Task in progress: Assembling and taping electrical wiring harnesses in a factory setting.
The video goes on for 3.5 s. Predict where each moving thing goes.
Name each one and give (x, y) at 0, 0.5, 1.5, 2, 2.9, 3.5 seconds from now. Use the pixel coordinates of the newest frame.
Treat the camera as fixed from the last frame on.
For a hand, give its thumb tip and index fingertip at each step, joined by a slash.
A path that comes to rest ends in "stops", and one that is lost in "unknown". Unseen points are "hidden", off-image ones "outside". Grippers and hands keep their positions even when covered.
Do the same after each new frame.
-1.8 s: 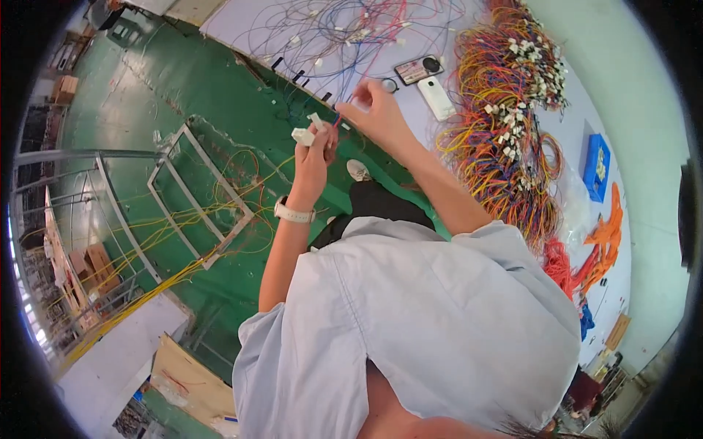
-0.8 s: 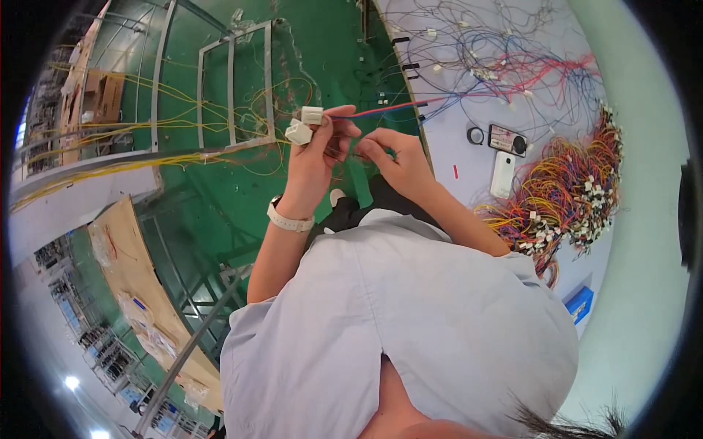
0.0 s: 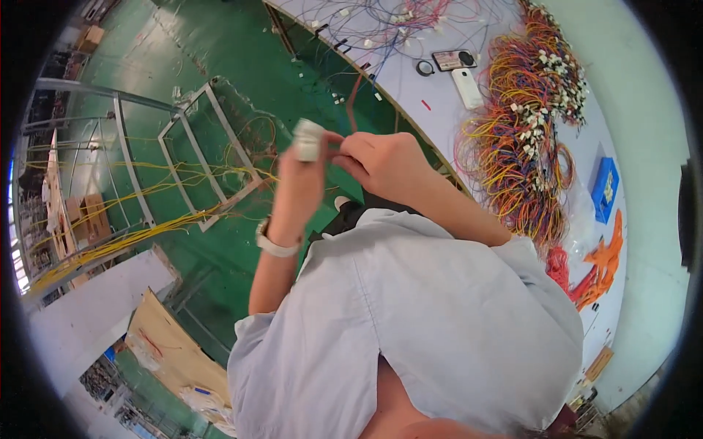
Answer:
wire harness with white connectors: (309, 140) (205, 177) (267, 102) (355, 66) (340, 55) (338, 51)
left hand: (313, 139)/(325, 144) (210, 170)/(216, 168) (223, 108)/(228, 111) (369, 61)/(383, 75) (345, 44)/(352, 66) (344, 37)/(353, 63)
right hand: (354, 162)/(365, 153) (432, 128)/(434, 126) (527, 142)/(522, 153) (400, 90)/(408, 102) (386, 59)/(375, 40) (377, 72)/(379, 63)

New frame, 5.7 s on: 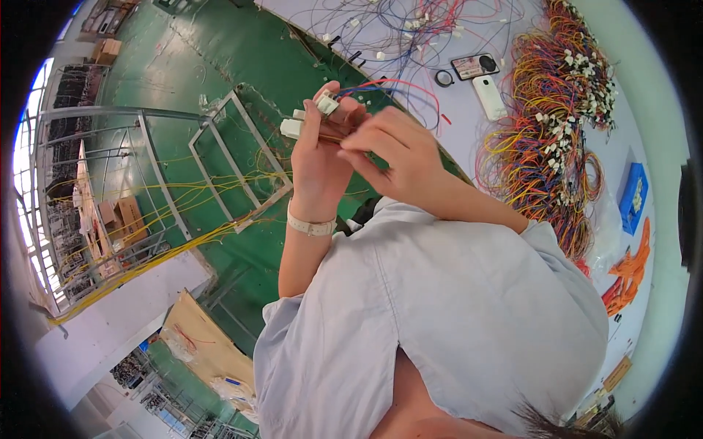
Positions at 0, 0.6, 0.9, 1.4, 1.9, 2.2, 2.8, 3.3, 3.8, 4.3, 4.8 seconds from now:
wire harness with white connectors: (313, 114) (317, 117) (317, 120) (265, 128) (315, 131) (336, 129) (304, 152) (303, 162) (304, 169) (326, 163) (342, 153)
left hand: (303, 102)/(336, 86) (312, 105)/(342, 89) (313, 110)/(338, 90) (273, 120)/(292, 118) (325, 118)/(345, 127) (348, 118)/(370, 132) (303, 140)/(325, 141) (298, 152)/(318, 153) (302, 155)/(326, 142) (328, 151)/(345, 142) (347, 147)/(356, 153)
right hand: (355, 154)/(353, 143) (351, 150)/(351, 140) (355, 151)/(358, 147) (467, 156)/(469, 163) (477, 161)/(473, 161) (476, 140)/(477, 143) (455, 104)/(456, 103) (339, 143)/(345, 136) (342, 157)/(346, 153) (365, 156)/(370, 157) (429, 96)/(441, 90)

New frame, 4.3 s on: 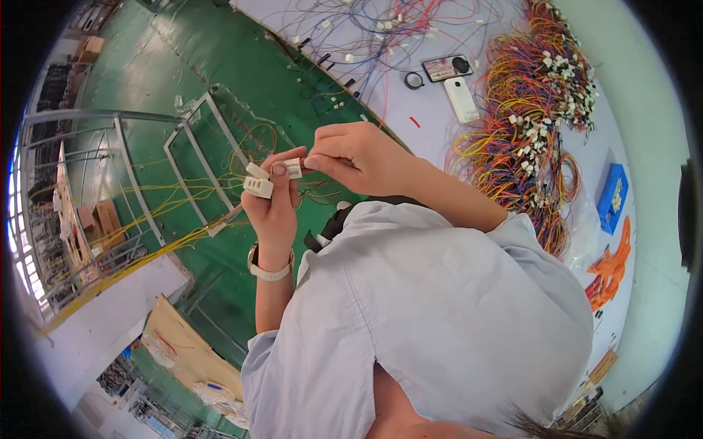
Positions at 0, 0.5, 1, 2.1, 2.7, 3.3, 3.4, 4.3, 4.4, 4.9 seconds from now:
wire harness with white connectors: (277, 175) (302, 160) (282, 144) (276, 162) (277, 163) (286, 165) (295, 174) (283, 166) (281, 168) (298, 192)
black electrical tape roll: (413, 80) (413, 80) (329, 139) (302, 178) (303, 180) (312, 184) (319, 185) (306, 165) (304, 168) (287, 160)
left hand: (278, 162)/(297, 153) (307, 153)/(316, 159) (283, 135)/(297, 135) (282, 150)/(289, 152) (286, 153)/(295, 160) (303, 159)/(299, 160) (308, 165)/(299, 163) (284, 158)/(295, 166) (281, 160)/(291, 170) (310, 191)/(303, 186)
right hand: (316, 167)/(322, 167) (398, 97)/(411, 90) (354, 127)/(332, 144) (297, 140)/(300, 135) (293, 136)/(297, 131) (295, 137)/(296, 130) (297, 139)/(295, 130) (312, 172)/(300, 140) (313, 167)/(303, 133) (300, 163)/(292, 151)

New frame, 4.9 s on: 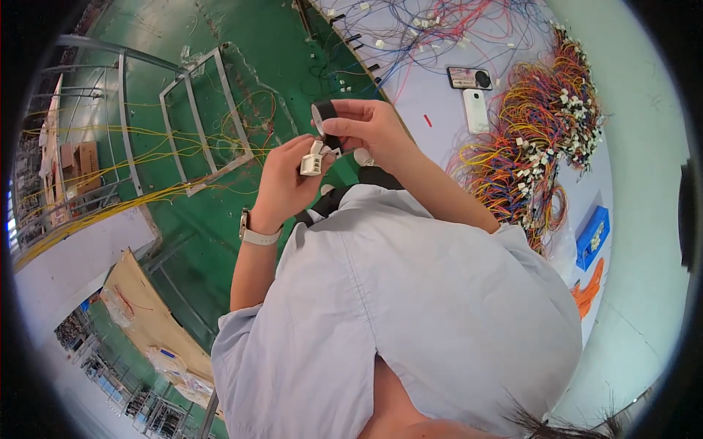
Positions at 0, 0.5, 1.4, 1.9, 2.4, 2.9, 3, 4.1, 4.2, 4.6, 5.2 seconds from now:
wire harness with white connectors: (317, 157) (306, 161) (289, 145) (290, 145) (308, 152) (341, 194) (340, 196) (304, 162) (292, 152) (293, 164) (283, 157)
black electrical tape roll: (325, 117) (344, 147) (344, 132) (345, 142) (314, 118) (335, 128) (369, 150) (351, 160) (342, 146) (313, 125) (314, 135)
left hand: (330, 159)/(325, 151) (305, 155)/(300, 140) (296, 139)/(303, 134) (295, 136)/(301, 131) (324, 146)/(319, 149) (334, 177)/(337, 164) (327, 176)/(334, 165) (310, 145)/(310, 139) (304, 144)/(311, 140) (301, 151)/(312, 160) (292, 149)/(301, 153)
right hand: (328, 127)/(319, 114) (338, 142)/(324, 138) (330, 129)/(327, 131) (328, 144)/(330, 137) (344, 140)/(342, 117) (356, 146)/(329, 129) (366, 149)/(334, 132) (351, 181)/(342, 143) (341, 171)/(337, 134) (344, 148)/(329, 127) (341, 132)/(335, 129)

